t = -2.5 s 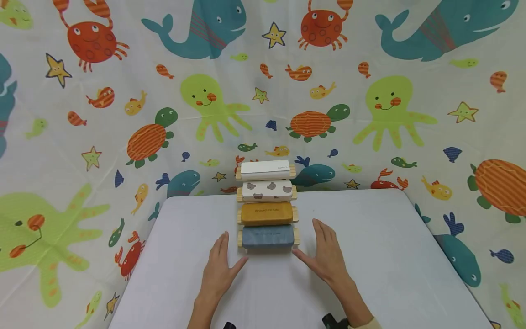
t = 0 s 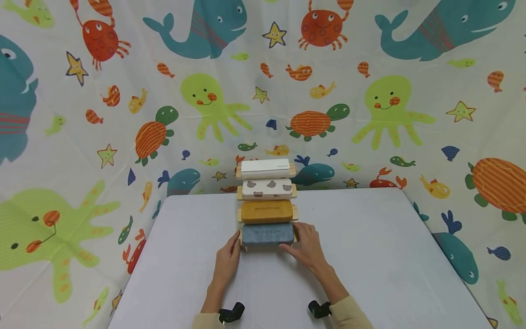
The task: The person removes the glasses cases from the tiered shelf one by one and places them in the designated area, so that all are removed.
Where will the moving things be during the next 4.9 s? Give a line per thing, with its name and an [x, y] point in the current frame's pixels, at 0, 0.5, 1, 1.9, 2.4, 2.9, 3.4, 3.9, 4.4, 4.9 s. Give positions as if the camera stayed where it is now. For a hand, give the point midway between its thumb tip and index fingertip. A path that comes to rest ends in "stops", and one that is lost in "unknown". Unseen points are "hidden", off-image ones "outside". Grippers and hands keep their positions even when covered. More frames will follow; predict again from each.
blue glasses case: [268, 235] [268, 235] [268, 235] [268, 235] [268, 234] [269, 235] [271, 236] [272, 237] [279, 236] [298, 228]
right hand: [281, 235] [281, 235] [280, 235] [279, 236] [279, 237] [279, 237] [282, 237] [284, 239] [291, 238] [312, 230]

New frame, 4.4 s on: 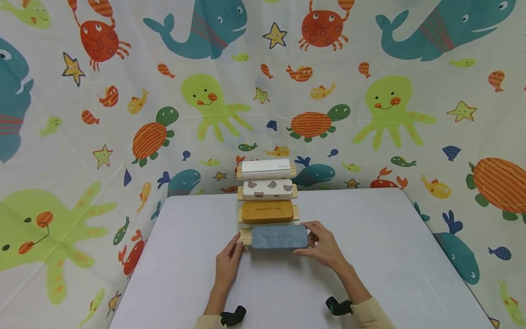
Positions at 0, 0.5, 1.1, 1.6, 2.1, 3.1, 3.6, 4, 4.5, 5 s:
blue glasses case: [279, 237] [299, 229] [326, 210] [339, 200] [341, 202] [346, 213] stops
right hand: [292, 238] [313, 230] [342, 214] [353, 205] [355, 206] [359, 216] [360, 215] [359, 215] [360, 215] [361, 208]

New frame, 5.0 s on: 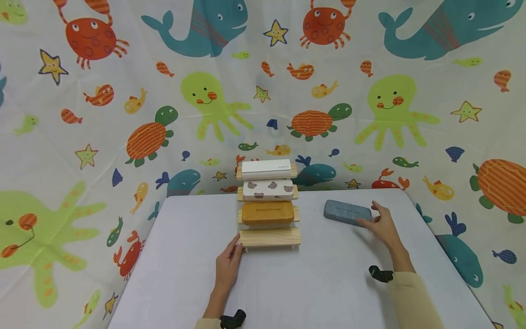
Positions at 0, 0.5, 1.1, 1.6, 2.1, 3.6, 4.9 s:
right hand: [362, 209] [358, 205] [348, 200] [336, 204] [322, 207] [293, 213] [282, 213]

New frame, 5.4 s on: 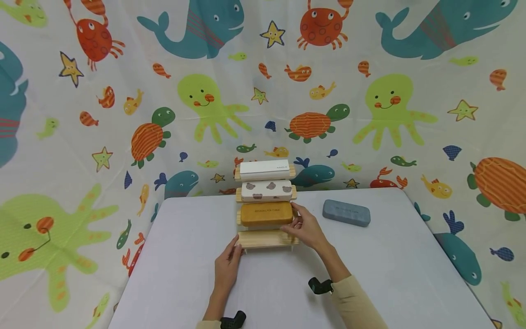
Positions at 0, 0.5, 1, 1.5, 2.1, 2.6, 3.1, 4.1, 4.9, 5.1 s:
mustard yellow glasses case: [266, 214] [266, 214] [267, 216] [267, 215] [267, 216] [267, 215] [265, 217] [270, 217] [278, 218] [281, 219]
right hand: [282, 216] [280, 215] [281, 216] [279, 217] [278, 217] [279, 217] [278, 218] [283, 219] [291, 220] [294, 220]

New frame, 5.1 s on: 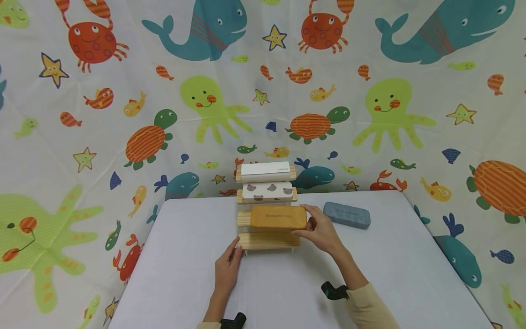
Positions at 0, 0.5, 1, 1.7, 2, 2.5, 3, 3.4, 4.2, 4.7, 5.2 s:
mustard yellow glasses case: [279, 218] [288, 216] [302, 214] [320, 216] [327, 222] [335, 228] [341, 231] [344, 233] [345, 235] [345, 235] [346, 229]
right hand: [292, 219] [301, 218] [317, 217] [334, 222] [340, 228] [349, 233] [355, 236] [358, 237] [359, 241] [358, 241] [358, 235]

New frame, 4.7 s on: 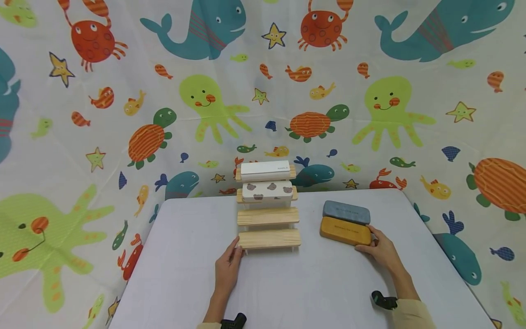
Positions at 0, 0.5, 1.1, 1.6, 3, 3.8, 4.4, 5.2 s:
right hand: [359, 237] [359, 231] [359, 231] [362, 233] [346, 210] [321, 202] [309, 197] [295, 193]

